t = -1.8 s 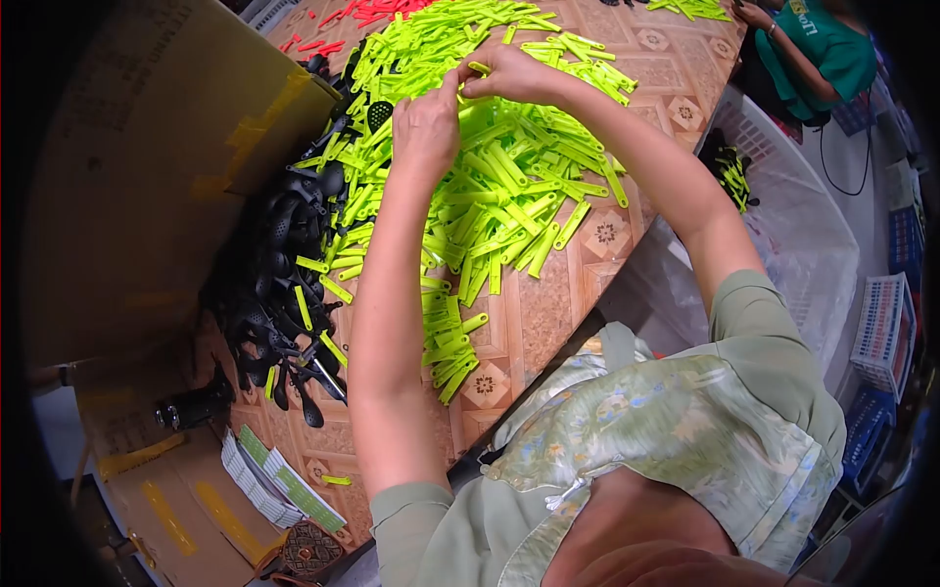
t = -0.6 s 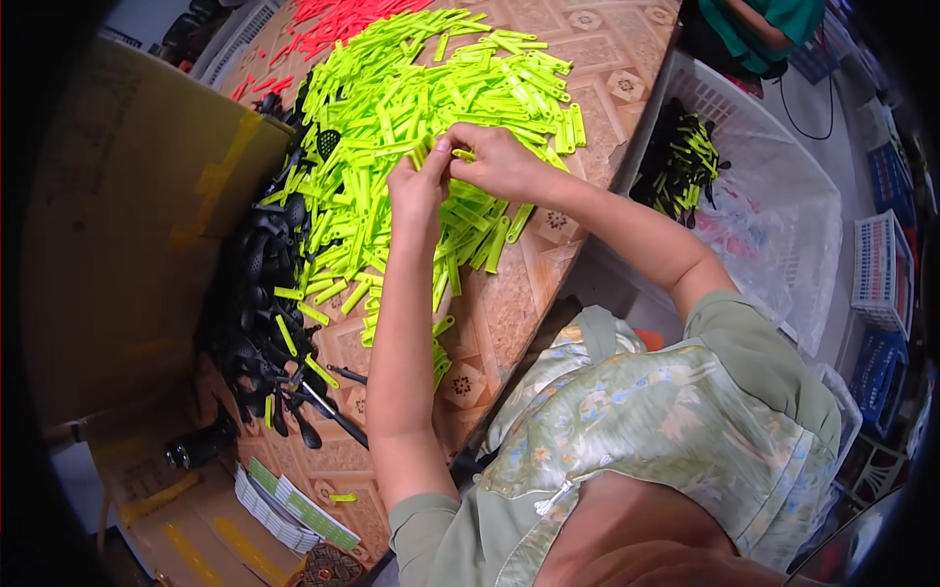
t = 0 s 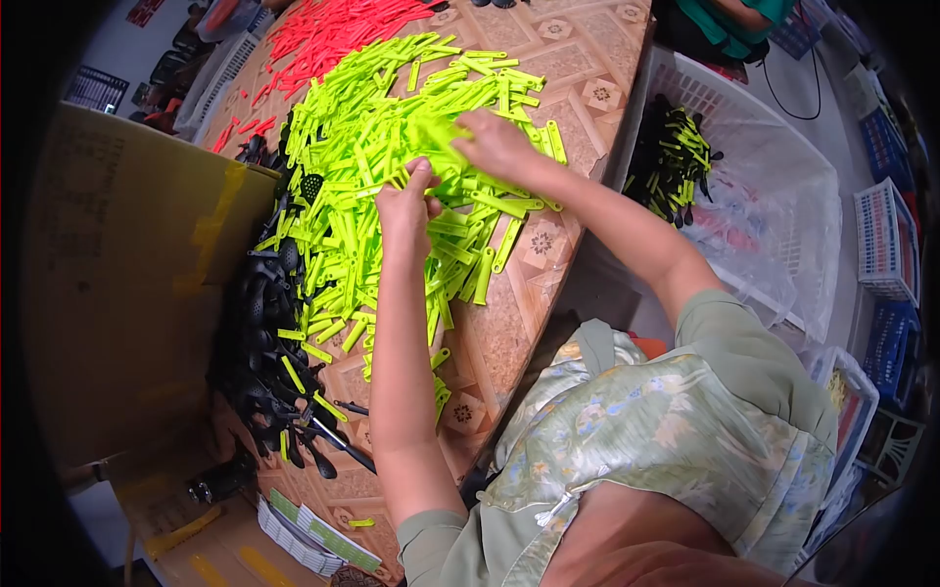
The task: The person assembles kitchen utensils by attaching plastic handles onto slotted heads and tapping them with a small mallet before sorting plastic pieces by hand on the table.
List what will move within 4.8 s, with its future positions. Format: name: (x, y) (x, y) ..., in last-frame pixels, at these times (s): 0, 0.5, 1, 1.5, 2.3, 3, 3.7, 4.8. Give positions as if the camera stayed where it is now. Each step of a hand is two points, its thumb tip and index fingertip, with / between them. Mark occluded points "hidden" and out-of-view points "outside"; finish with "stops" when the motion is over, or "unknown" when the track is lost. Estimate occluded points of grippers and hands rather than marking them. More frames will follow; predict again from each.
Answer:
bunch of green handles: (404, 178) (370, 167) (381, 169) (438, 166) (416, 163) (488, 241) (373, 181) (431, 240)
left hand: (426, 161)/(425, 163) (383, 165)/(375, 161) (386, 173)/(375, 159) (457, 160)/(447, 170) (448, 159)/(443, 145) (498, 252)/(478, 253) (394, 180)/(376, 189) (415, 246)/(416, 248)
right hand: (456, 144)/(461, 127) (519, 78)/(524, 68) (504, 103)/(507, 91) (484, 105)/(476, 111) (492, 121)/(492, 116) (531, 164)/(540, 151) (517, 186)/(518, 173) (491, 205)/(494, 176)

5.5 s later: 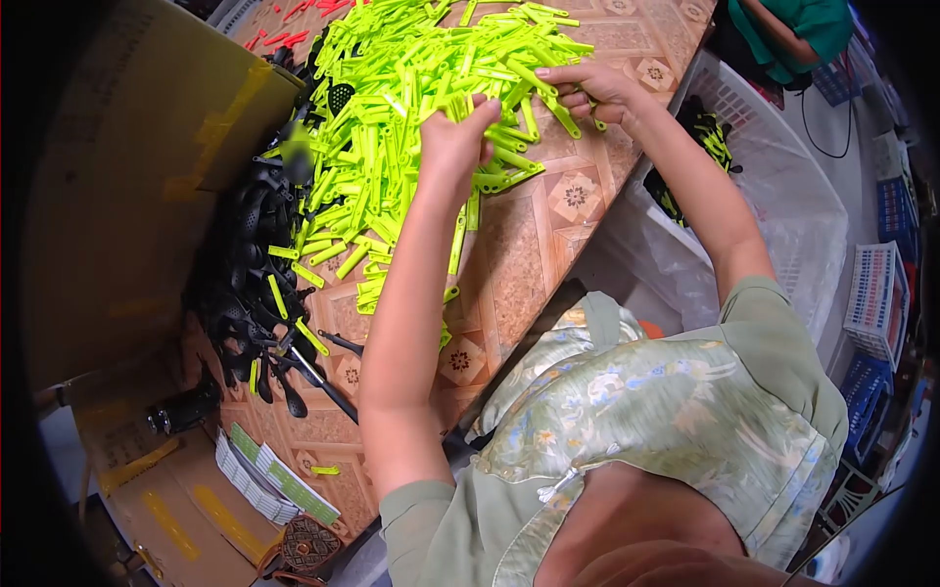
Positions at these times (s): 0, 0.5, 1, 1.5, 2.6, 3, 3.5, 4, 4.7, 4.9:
bunch of green handles: (461, 109) (463, 102) (456, 140) (390, 230) (431, 148) (522, 126) (489, 134) (465, 90) (391, 231) (360, 211)
left hand: (499, 106)/(487, 101) (498, 105)/(484, 101) (443, 102)/(455, 101) (382, 190)/(388, 197) (441, 155)/(419, 149) (501, 136)/(508, 132) (467, 135)/(470, 136) (479, 93)/(478, 92) (392, 195)/(384, 183) (382, 208)/(368, 201)
right hand: (539, 74)/(551, 78) (516, 61)/(541, 72) (491, 94)/(506, 104) (507, 116)/(518, 104) (554, 58)/(553, 75) (557, 118)/(560, 101) (580, 81)/(583, 81) (572, 81)/(573, 75) (572, 79)/(578, 64) (563, 72)/(566, 65)

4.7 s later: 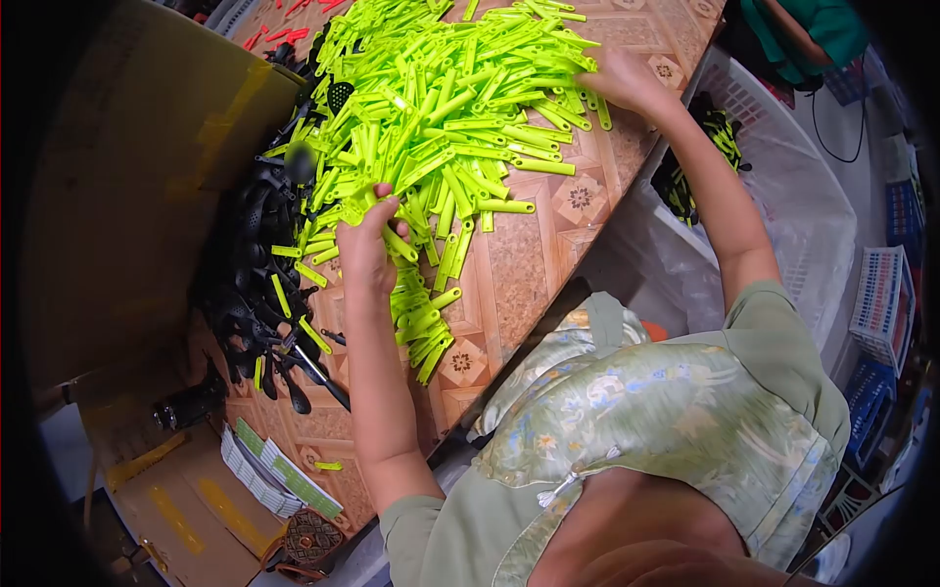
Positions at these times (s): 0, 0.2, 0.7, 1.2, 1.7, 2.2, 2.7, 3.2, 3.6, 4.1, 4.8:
bunch of green handles: (391, 235) (361, 213) (431, 169) (433, 158) (335, 197) (456, 189) (463, 165) (415, 177) (353, 252) (379, 247) hidden
handful of green handles: hidden hidden hidden hidden (545, 38) (547, 36) (559, 57) (581, 47) (576, 71) (520, 198) (490, 138)
left hand: (392, 199)/(384, 185) (382, 211)/(369, 203) (428, 183)/(411, 164) (431, 174)/(416, 155) (358, 202)/(355, 197) (444, 192)/(441, 179) (449, 172)/(444, 160) (431, 139)/(419, 132) (362, 227)/(363, 221) (380, 230)/(381, 228) (397, 355)/(387, 331)
right hand: (578, 77)/(584, 61) (568, 69)/(572, 62) (519, 53)/(525, 35) (534, 69)/(541, 47) (538, 46)/(537, 26) (538, 49)/(536, 43) (535, 46)/(527, 45) (559, 38)/(550, 33) (552, 59)/(543, 53) (515, 211)/(503, 188) (481, 147)/(475, 126)

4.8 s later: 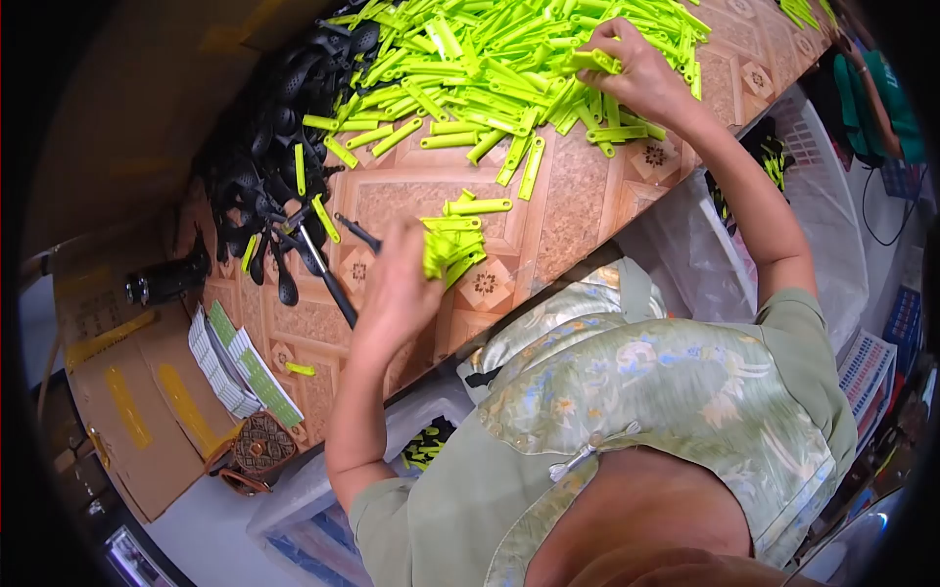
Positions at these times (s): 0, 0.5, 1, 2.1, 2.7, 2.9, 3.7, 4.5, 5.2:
black slotted spoon head: (361, 235) (361, 235) (361, 235) (361, 235) (361, 235) (361, 235) (399, 292) (406, 238) hidden
green handle half: hidden hidden hidden hidden hidden hidden (414, 184) (422, 207) (425, 211)
small stack of green handles: (451, 245) (476, 128) (474, 155) hidden hidden hidden hidden hidden hidden
handful of green handles: (595, 63) (499, 105) hidden hidden hidden hidden hidden hidden hidden
green handle half: (325, 219) (325, 219) (325, 219) (321, 225) (373, 175) (422, 117) hidden hidden hidden
left hand: (424, 256)/(421, 225) (458, 150)/(454, 130) (460, 121)/(401, 109) (306, 230)/(305, 228) (362, 189)/(362, 183) (381, 201)/(379, 184) (397, 248)/(387, 228) (430, 236)/(422, 212) (428, 230)/(426, 214)
right hand: (584, 68)/(583, 47) (503, 118)/(500, 91) (488, 124)/(480, 60) (468, 192)/(449, 170) (386, 184)/(385, 181) (412, 139)/(410, 139) (419, 192)/(411, 188) (435, 210)/(422, 196) (434, 218)/(419, 209)

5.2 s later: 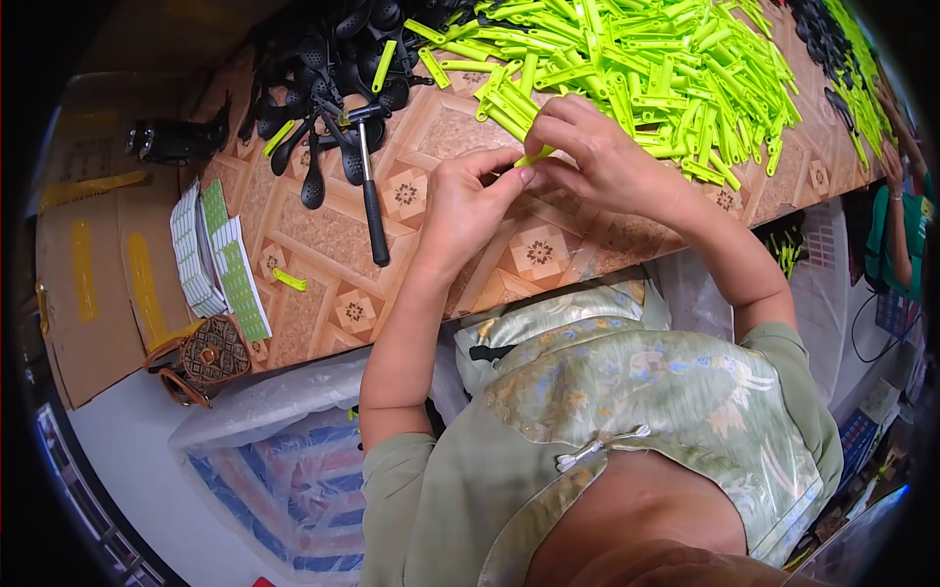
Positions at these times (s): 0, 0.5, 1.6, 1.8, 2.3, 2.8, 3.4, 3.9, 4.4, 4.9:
black slotted spoon head: hidden hidden (489, 231) (491, 219) (468, 225) (464, 232) (498, 236) (488, 242) (461, 239) (432, 236)
green handle half: (535, 156) (538, 175) (523, 153) (502, 129) (473, 136) (464, 134) (547, 150) (537, 176) (537, 177) (543, 166)
green handle half: hidden hidden (696, 201) (696, 201) (678, 194) (654, 171) (561, 168) (540, 180) (540, 177) (545, 165)
left hand: (528, 175)/(527, 160) (530, 187)/(527, 177) (504, 188)/(512, 175) (497, 171)/(497, 156) (468, 177)/(474, 167) (463, 177)/(468, 165) (528, 183)/(536, 166) (530, 194)/(543, 175) (530, 191)/(529, 182) (519, 186)/(521, 169)
right hand: (545, 166)/(536, 150) (554, 176)/(555, 161) (627, 130)/(621, 115) (643, 74)/(643, 69) (682, 190)/(700, 187) (666, 178)/(671, 166) (588, 159)/(575, 145) (579, 170)/(559, 158) (572, 176)/(553, 155) (556, 176)/(552, 151)

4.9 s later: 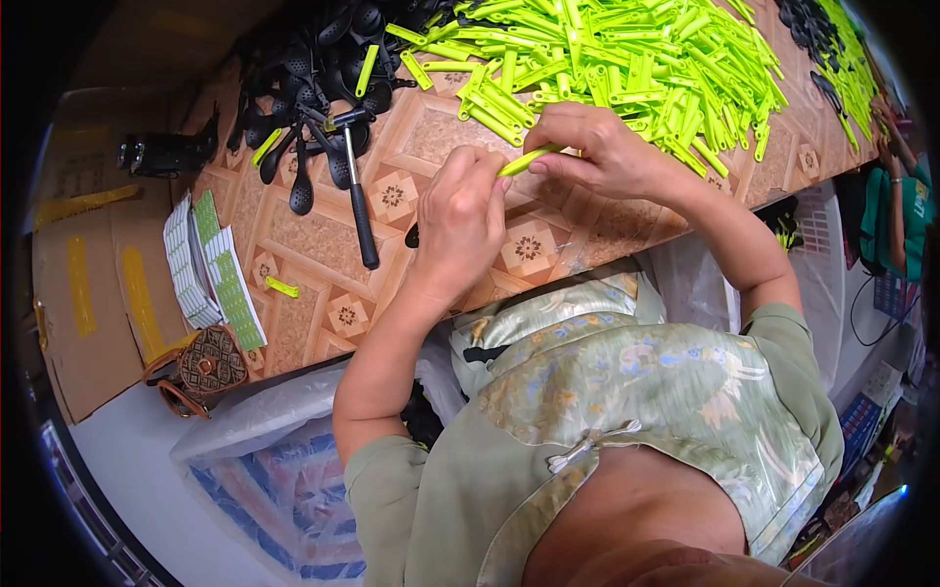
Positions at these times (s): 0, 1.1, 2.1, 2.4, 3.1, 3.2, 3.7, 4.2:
green handle half: (526, 160) (505, 169) (498, 175) stops
green handle half: (526, 158) (505, 167) (498, 174) stops
black slotted spoon head: hidden hidden hidden hidden (313, 49) (369, 89) (450, 151) (487, 154)
left hand: (502, 181)/(503, 164) (477, 195)/(487, 166) (418, 156)/(416, 142) (317, 99)/(317, 94) (357, 52)/(357, 49) (396, 81)/(393, 72) (433, 145)/(451, 138) (491, 163)/(489, 137)
right hand: (539, 169)/(533, 144) (523, 177)/(504, 145) (492, 113)/(497, 99) (501, 95)/(499, 76) (627, 38)/(622, 24) (640, 33)/(637, 17) (628, 6)/(633, 2) (550, 74)/(534, 72)

